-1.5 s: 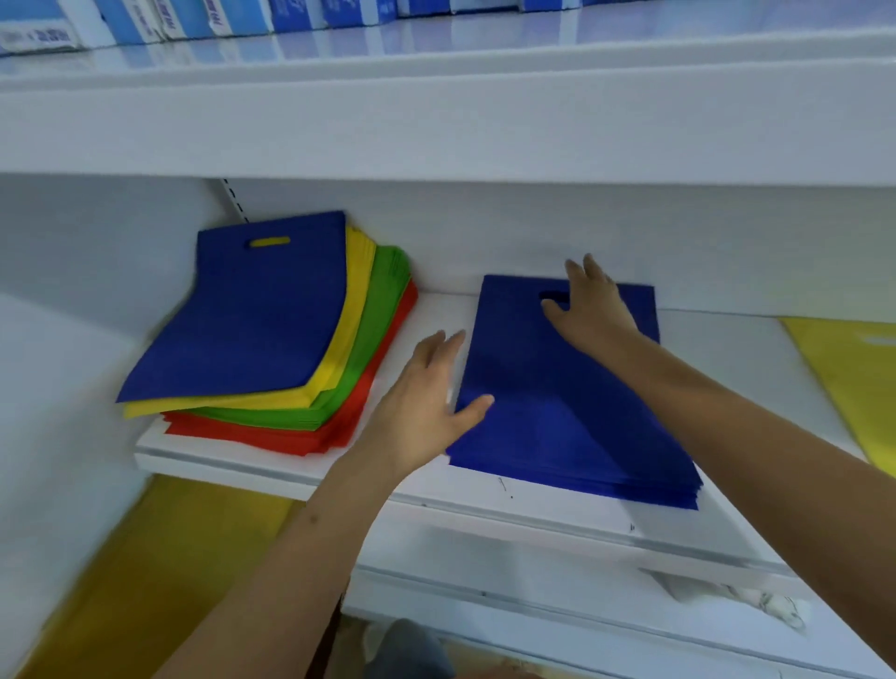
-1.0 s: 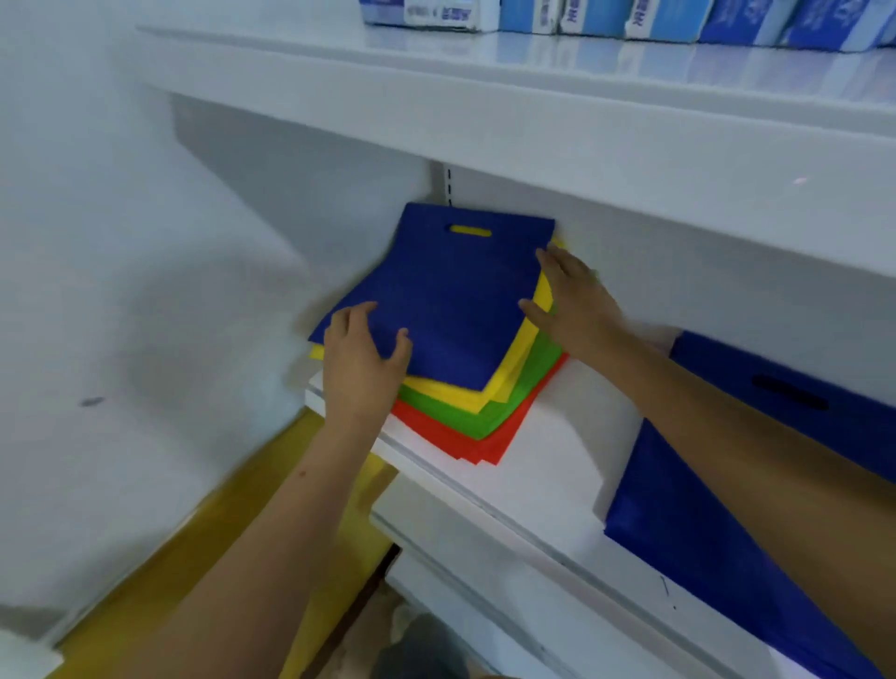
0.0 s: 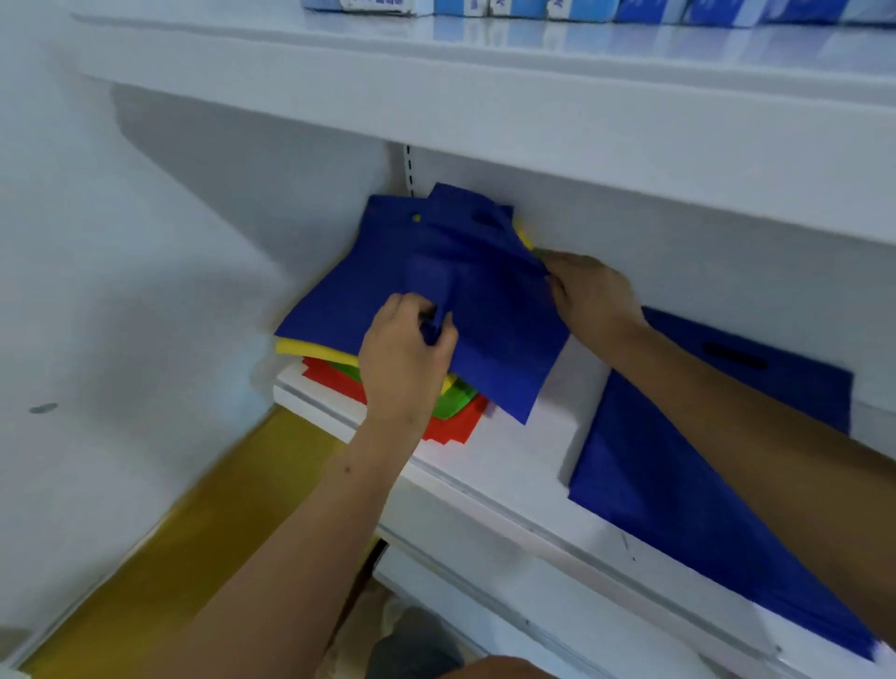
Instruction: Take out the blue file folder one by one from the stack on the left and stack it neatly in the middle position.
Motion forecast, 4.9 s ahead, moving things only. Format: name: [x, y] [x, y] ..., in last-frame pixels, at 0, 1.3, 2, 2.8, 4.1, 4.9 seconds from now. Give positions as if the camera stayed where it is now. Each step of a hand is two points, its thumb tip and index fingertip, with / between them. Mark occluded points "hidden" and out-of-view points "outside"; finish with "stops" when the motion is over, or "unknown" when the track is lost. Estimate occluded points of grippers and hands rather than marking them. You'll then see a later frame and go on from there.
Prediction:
blue fabric folder bag: [483, 301] [717, 452] [715, 482] [715, 482] hidden hidden
blue fabric folder bag: [361, 287] [361, 287] [361, 287] [590, 344] [697, 433] [697, 433]
blue fabric folder bag: hidden hidden hidden [424, 288] [424, 288] [403, 290]
left hand: [445, 314]/[434, 319] [680, 537]/[664, 395] [359, 331]/[306, 311] [527, 374]/[513, 378] [531, 355]/[524, 318] [361, 327]/[343, 306]
right hand: [555, 274]/[542, 261] [752, 365]/[805, 334] [463, 277]/[484, 228] [667, 320]/[659, 297] [633, 328]/[672, 281] [463, 281]/[457, 261]

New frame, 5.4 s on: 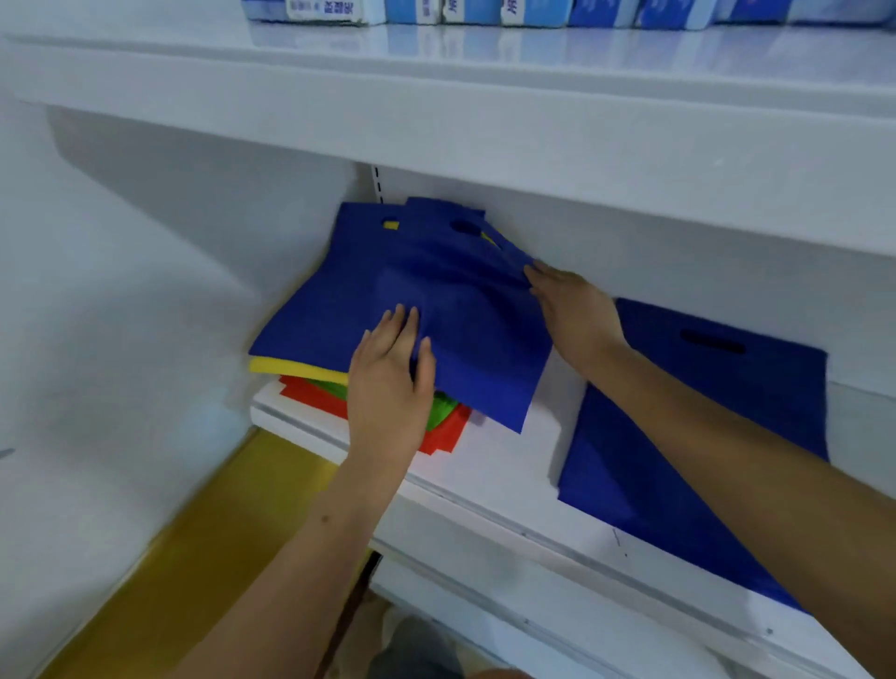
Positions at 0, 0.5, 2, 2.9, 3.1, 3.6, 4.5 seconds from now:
blue fabric folder bag: [469, 311] [701, 412] [700, 475] [700, 475] [700, 475] hidden hidden
blue fabric folder bag: [333, 297] [333, 297] [333, 297] [444, 308] [543, 330] [733, 440] [724, 494]
left hand: [421, 339]/[411, 311] [645, 428]/[627, 381] [371, 325]/[348, 294] [388, 331]/[375, 303] [494, 353]/[479, 316] [691, 507]/[645, 423] [475, 337]/[455, 306]
right hand: [548, 295]/[530, 261] [765, 363]/[762, 331] [459, 296]/[481, 240] [522, 300]/[508, 276] [621, 302]/[612, 278] [773, 392]/[782, 355] [561, 296]/[586, 249]

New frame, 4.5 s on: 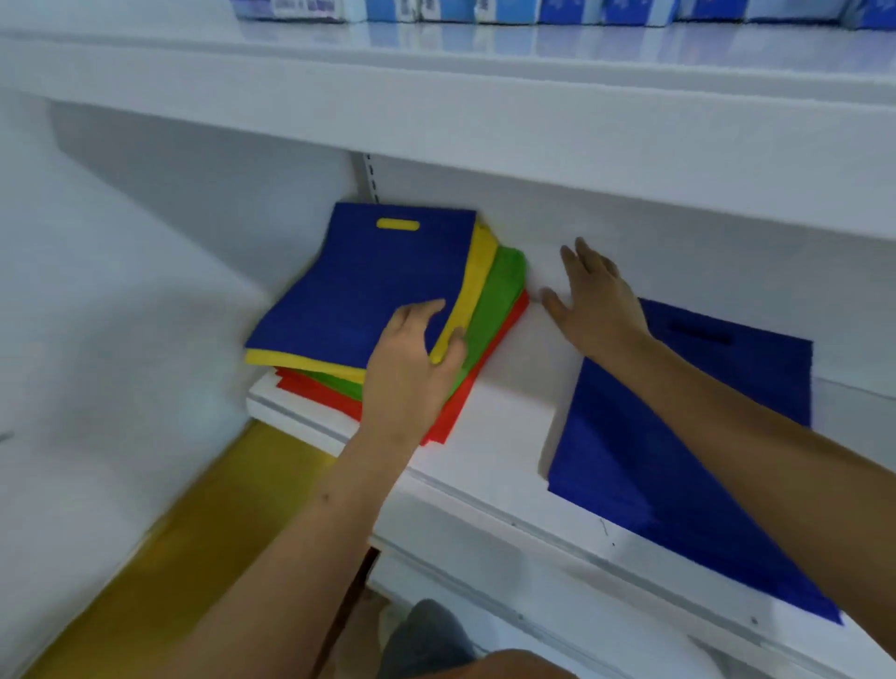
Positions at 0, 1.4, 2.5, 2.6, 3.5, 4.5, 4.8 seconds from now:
blue fabric folder bag: [375, 287] [574, 324] [673, 431] [673, 431] [673, 431] hidden hidden
blue fabric folder bag: hidden [374, 289] [374, 289] [374, 289] [379, 304] [708, 428] [705, 428]
left hand: [459, 328]/[440, 298] [513, 355]/[495, 313] [403, 338]/[390, 314] [352, 331]/[318, 309] [328, 324]/[327, 320] [666, 534]/[643, 418] [657, 527]/[629, 406]
right hand: [545, 290]/[570, 245] [646, 302]/[649, 269] [549, 309]/[575, 259] [493, 299]/[515, 247] [453, 279]/[452, 284] [815, 420]/[803, 395] [794, 417]/[811, 380]

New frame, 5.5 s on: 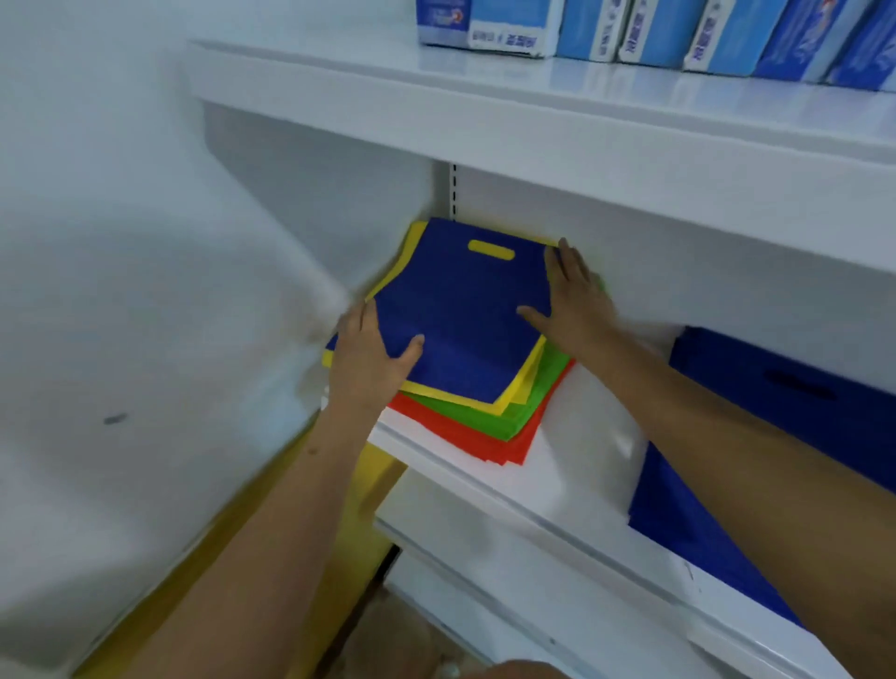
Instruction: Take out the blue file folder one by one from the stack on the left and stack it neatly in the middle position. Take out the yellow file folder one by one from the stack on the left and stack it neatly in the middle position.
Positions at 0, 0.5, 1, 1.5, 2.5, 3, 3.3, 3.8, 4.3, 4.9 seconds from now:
blue fabric folder bag: [459, 311] [450, 315] [618, 380] [804, 482] [767, 454] stops
yellow fabric folder bag: [406, 252] [406, 252] [406, 252] [406, 252] [406, 252] [417, 315] [420, 336] [521, 352] [794, 408] outside
left hand: [419, 334]/[375, 306] [404, 334]/[406, 320] [573, 371]/[581, 364] [742, 553]/[699, 427] [566, 369]/[562, 344] [393, 352]/[356, 333] [392, 353]/[392, 331] [456, 338]/[475, 346] [634, 366]/[623, 339] outside
right hand: [521, 306]/[556, 248] [510, 299]/[508, 308] [725, 342]/[710, 350] [873, 459]/[877, 419] [664, 353]/[715, 313] [499, 321]/[515, 295] [508, 310]/[505, 316] [575, 339]/[572, 348] [809, 378]/[788, 388] outside

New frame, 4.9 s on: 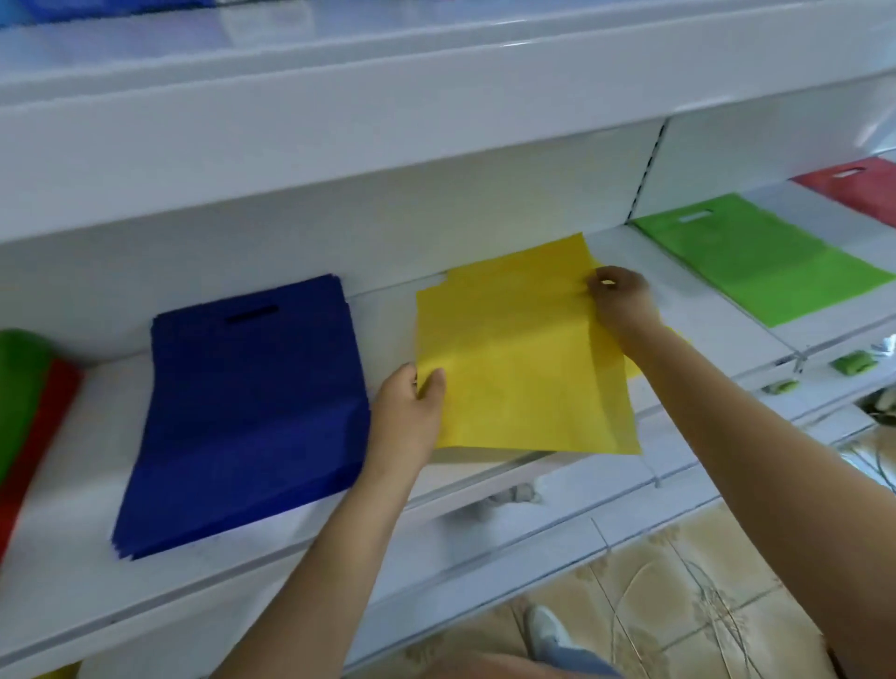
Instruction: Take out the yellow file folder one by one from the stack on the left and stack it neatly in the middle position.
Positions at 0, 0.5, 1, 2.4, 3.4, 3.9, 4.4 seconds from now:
yellow fabric folder bag: [521, 364] [574, 317] [573, 320] hidden [423, 331] hidden hidden
yellow fabric folder bag: outside outside outside outside outside [573, 295] [648, 294]
left hand: [440, 367]/[423, 401] [509, 336]/[517, 362] [524, 341]/[493, 329] outside outside [513, 357]/[472, 337] [589, 398]/[534, 354]
right hand: [593, 280]/[589, 278] [611, 270]/[611, 252] [605, 273]/[608, 260] outside [123, 329]/[120, 328] [560, 270]/[551, 260] [593, 289]/[580, 266]

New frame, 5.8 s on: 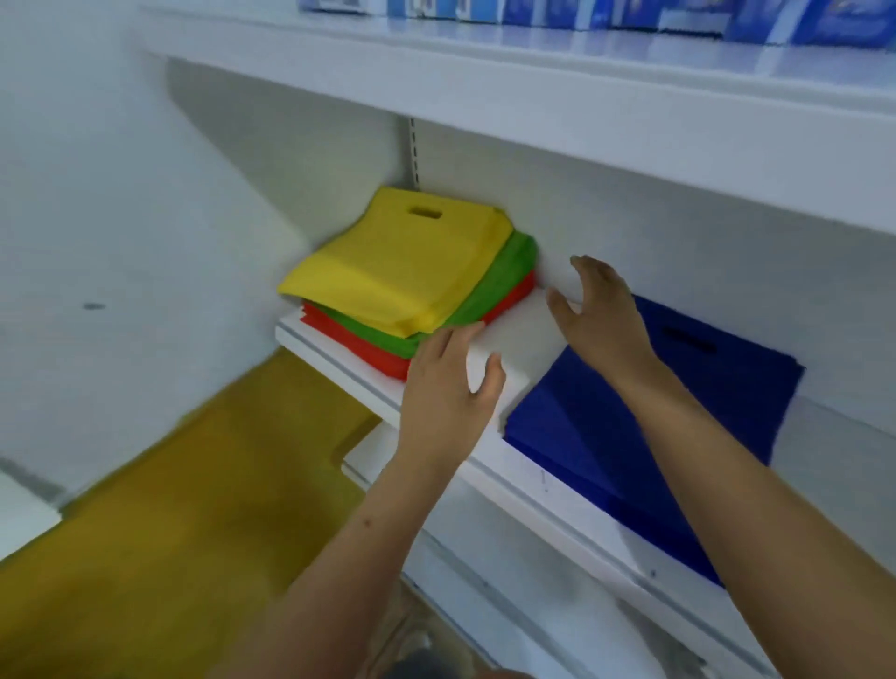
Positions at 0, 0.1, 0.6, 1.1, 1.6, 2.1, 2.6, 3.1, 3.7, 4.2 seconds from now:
yellow fabric folder bag: [395, 259] [395, 259] [395, 259] [419, 281] [636, 361] outside outside outside outside hidden
left hand: [492, 353]/[479, 324] [423, 318]/[411, 294] [344, 288]/[314, 269] [351, 271]/[353, 271] [579, 336]/[565, 298] outside outside outside [584, 374]/[575, 335] [338, 277]/[307, 253]
right hand: [551, 289]/[576, 258] [494, 269]/[520, 246] [435, 266]/[464, 237] [454, 244]/[465, 259] [776, 330]/[766, 313] outside outside outside [640, 309]/[663, 275] [434, 262]/[469, 218]

